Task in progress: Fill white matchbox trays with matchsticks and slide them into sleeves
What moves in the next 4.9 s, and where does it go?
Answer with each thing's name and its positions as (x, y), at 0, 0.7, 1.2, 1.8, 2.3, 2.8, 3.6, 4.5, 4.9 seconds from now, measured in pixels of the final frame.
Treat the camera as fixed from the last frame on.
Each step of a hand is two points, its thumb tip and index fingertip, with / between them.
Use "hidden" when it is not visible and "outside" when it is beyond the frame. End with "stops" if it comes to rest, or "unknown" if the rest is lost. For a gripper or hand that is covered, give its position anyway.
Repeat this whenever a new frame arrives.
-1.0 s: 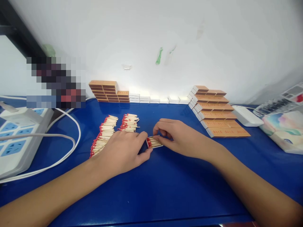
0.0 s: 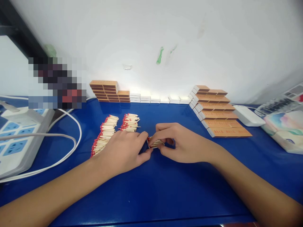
white matchbox tray: (156, 143) (155, 142) (154, 142) (154, 142) (154, 140) (159, 118) (164, 113) (169, 115) (163, 115)
orange matchbox sleeve: (110, 83) (110, 83) (110, 83) (110, 83) (110, 83) (111, 81) (112, 79) (149, 126) (146, 119)
left hand: (148, 148)/(142, 144) (148, 148)/(142, 144) (148, 147)/(143, 142) (148, 147)/(143, 142) (147, 146)/(142, 141) (121, 89)/(116, 89) (114, 76)/(108, 81) (149, 133)/(143, 126) (145, 127)/(140, 117)
right hand: (164, 147)/(157, 154) (165, 144)/(157, 149) (160, 141)/(164, 144) (157, 142)/(156, 135) (160, 147)/(157, 138) (164, 125)/(163, 118) (168, 119)/(169, 113) (171, 121)/(176, 115) (165, 123)/(171, 118)

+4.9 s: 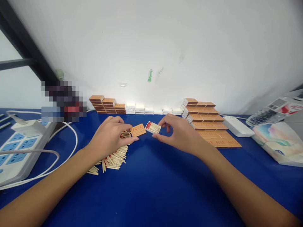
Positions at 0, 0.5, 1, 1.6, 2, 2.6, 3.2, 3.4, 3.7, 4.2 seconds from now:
orange matchbox sleeve: (138, 131) (139, 132) (139, 131) (139, 130) (139, 130) (140, 131) (143, 131) (144, 128) (155, 123) (217, 95)
left hand: (137, 138)/(133, 128) (137, 139)/(135, 129) (137, 138)/(135, 129) (137, 137)/(134, 128) (137, 137)/(135, 129) (138, 138)/(137, 129) (143, 137)/(138, 127) (145, 139)/(139, 127) (147, 145)/(141, 132) (150, 155)/(149, 147)
right hand: (155, 135)/(160, 130) (156, 138)/(156, 130) (155, 138)/(154, 130) (155, 134)/(149, 124) (153, 135)/(146, 128) (153, 135)/(147, 129) (146, 135)/(146, 115) (148, 129)/(144, 119) (157, 117)/(154, 115) (219, 92)/(219, 91)

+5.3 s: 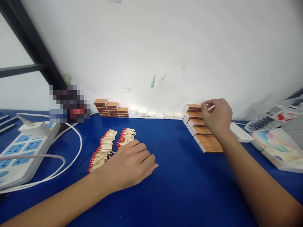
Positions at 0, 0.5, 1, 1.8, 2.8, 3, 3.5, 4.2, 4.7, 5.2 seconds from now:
orange matchbox sleeve: (207, 106) (200, 108) stops
white matchbox tray: (142, 110) (142, 110) (139, 115) (129, 133) (123, 125) (122, 124) (122, 122) (121, 123) (122, 124) (123, 125)
pile of red-tipped matchsticks: (126, 137) (126, 137) (126, 137) (126, 137) (124, 144) (125, 140) (127, 139) (124, 135) (123, 139) (124, 139)
left hand: (155, 163)/(151, 163) (158, 176)/(154, 181) (154, 163)/(148, 163) (127, 138)/(127, 130) (120, 129)/(121, 122) (120, 129)/(120, 121) (119, 128)/(119, 121) (118, 128)/(119, 120) (120, 129)/(119, 120) (120, 129)/(120, 122)
right hand: (200, 106)/(201, 106) (145, 114)/(144, 113) (143, 120)/(143, 121) (133, 146)/(132, 147) (121, 153)/(125, 148) (123, 149)/(128, 143) (124, 147)/(128, 136) (122, 148)/(121, 146) (128, 147)/(129, 148) (131, 144)/(133, 144)

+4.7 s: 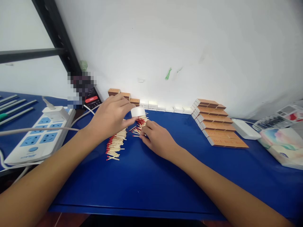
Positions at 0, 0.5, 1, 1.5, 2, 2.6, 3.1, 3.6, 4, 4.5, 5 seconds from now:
white matchbox tray: (138, 112) (138, 114) (152, 130) (152, 156) (156, 163) (152, 162) (148, 154) (145, 147) (147, 152) (148, 158) (151, 164)
pile of red-tipped matchsticks: (140, 125) (140, 126) (144, 119) stops
pinch of red-tipped matchsticks: hidden hidden hidden (145, 137) (140, 137) (140, 137) (145, 139) (148, 145) (147, 153) (148, 159) (150, 166)
left hand: (136, 116)/(136, 108) (137, 117)/(136, 110) (149, 136)/(151, 128) (149, 161)/(147, 153) (151, 169)/(150, 160) (148, 168)/(143, 159) (144, 160)/(138, 152) (141, 152)/(135, 148) (141, 156)/(136, 151) (142, 164)/(137, 158) (144, 170)/(140, 164)
right hand: (141, 135)/(142, 135) (144, 132)/(145, 132) (153, 134)/(153, 135) (149, 138)/(150, 139) (140, 137)/(140, 137) (141, 137)/(143, 138) (148, 139)/(150, 139) (151, 141)/(154, 142) (146, 143)/(146, 143) (139, 140)/(139, 138) (137, 138)/(141, 137)

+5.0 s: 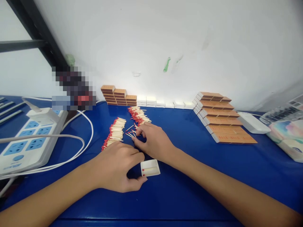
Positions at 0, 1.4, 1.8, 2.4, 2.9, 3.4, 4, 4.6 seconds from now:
white matchbox tray: (150, 168) (146, 152) (146, 149) (147, 151) (151, 164) (151, 165) (149, 161) (147, 150)
pinch of red-tipped matchsticks: (150, 170) (146, 154) hidden hidden hidden hidden hidden hidden
pinch of red-tipped matchsticks: (133, 135) (153, 140) (147, 148) (147, 153) hidden hidden hidden hidden
pinch of red-tipped matchsticks: hidden hidden hidden hidden hidden (138, 135) (162, 136) (154, 137)
left hand: (142, 175)/(138, 168) (141, 158)/(137, 151) (140, 153)/(136, 147) (140, 155)/(137, 149) (143, 170)/(140, 162) (143, 172)/(140, 163) (142, 167)/(140, 159) (141, 155)/(137, 150)
right hand: (135, 138)/(138, 137) (158, 139)/(159, 141) (154, 144)/(156, 146) (153, 150)/(154, 151) (144, 137)/(146, 138) (145, 134)/(147, 137) (166, 133)/(169, 136) (158, 137)/(159, 139)

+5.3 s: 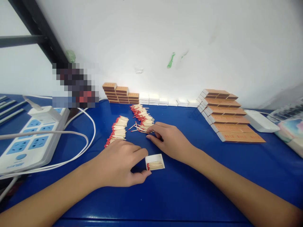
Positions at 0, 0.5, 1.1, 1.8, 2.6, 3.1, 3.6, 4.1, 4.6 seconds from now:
white matchbox tray: (155, 163) (155, 162) (154, 161) (147, 143) (148, 149) (151, 150) (152, 152) (151, 152) (149, 147)
pinch of red-tipped matchsticks: hidden (143, 130) (143, 133) (155, 137) (148, 147) hidden hidden hidden hidden
pinch of red-tipped matchsticks: hidden hidden hidden hidden hidden hidden (147, 137) (147, 134) (150, 146)
left hand: (147, 168)/(144, 160) (146, 168)/(144, 159) (146, 167)/(143, 159) (143, 149)/(137, 144) (145, 153)/(141, 149) (145, 154)/(139, 150) (145, 158)/(141, 153) (145, 159)/(141, 152) (144, 153)/(139, 147)
right hand: (150, 136)/(149, 135) (148, 134)/(146, 134) (149, 134)/(151, 136) (161, 136)/(162, 137) (148, 148)/(152, 150) (157, 133)/(159, 134) (152, 137)/(153, 137) (153, 136)/(154, 138) (157, 143)/(158, 146)

